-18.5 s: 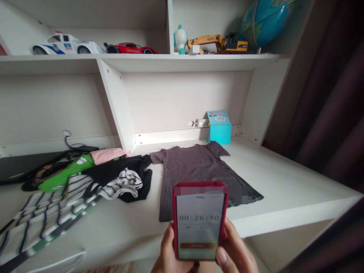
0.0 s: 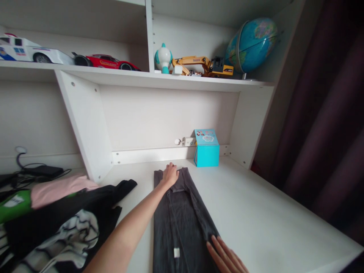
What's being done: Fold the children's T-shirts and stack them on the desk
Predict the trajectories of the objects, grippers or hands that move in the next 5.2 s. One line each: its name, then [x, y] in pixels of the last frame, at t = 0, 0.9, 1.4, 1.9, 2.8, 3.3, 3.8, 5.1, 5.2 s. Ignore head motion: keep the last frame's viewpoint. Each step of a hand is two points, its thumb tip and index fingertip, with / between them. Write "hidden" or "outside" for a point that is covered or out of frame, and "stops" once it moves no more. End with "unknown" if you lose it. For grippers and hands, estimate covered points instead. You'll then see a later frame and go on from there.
dark gray printed T-shirt: [181, 220] [181, 207] [180, 206] [178, 211] [175, 252] [175, 262] [162, 266] [173, 219] [173, 217]
left hand: [179, 172]/[178, 169] [197, 184]/[191, 175] [188, 178]/[181, 170] [188, 179]/[180, 170] outside/[184, 269] outside [154, 235]/[150, 247] [155, 188]/[158, 186] [155, 188]/[158, 186]

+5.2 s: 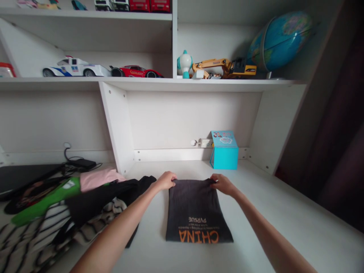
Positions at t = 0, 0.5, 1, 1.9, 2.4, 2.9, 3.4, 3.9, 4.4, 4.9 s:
dark gray printed T-shirt: [196, 210] [209, 213] [206, 215] hidden hidden [277, 200] stops
pink T-shirt: [100, 179] [100, 179] [100, 179] [100, 179] [100, 179] [100, 179] [100, 179] [100, 179] [107, 178] [139, 168]
left hand: [175, 184]/[178, 183] [171, 186]/[182, 185] [170, 205]/[176, 195] [169, 204]/[174, 197] [169, 204]/[176, 198] [169, 207]/[176, 200] [168, 208]/[176, 202] [155, 198]/[160, 194] [106, 178]/[102, 179] [161, 172]/[166, 173]
right hand: [210, 182]/[211, 181] [225, 242]/[207, 221] [222, 226]/[211, 212] unknown

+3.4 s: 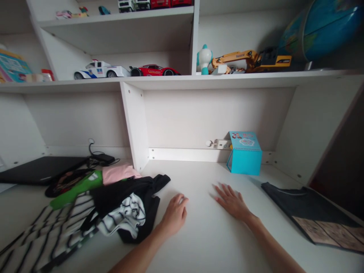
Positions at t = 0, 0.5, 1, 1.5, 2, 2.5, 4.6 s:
pink T-shirt: [119, 174] [119, 174] [125, 173] [156, 166] [189, 204] [200, 178] [227, 229]
left hand: [183, 209]/[191, 203] [170, 197]/[175, 193] [124, 173]/[121, 174] [180, 172]/[184, 174] [178, 202]/[188, 200] [193, 186]/[199, 182] unknown
right hand: [217, 198]/[216, 187] [224, 204]/[222, 200] [225, 204]/[221, 200] [227, 199]/[223, 194] [217, 206]/[211, 194] [239, 159]/[235, 162] [260, 201]/[253, 197]

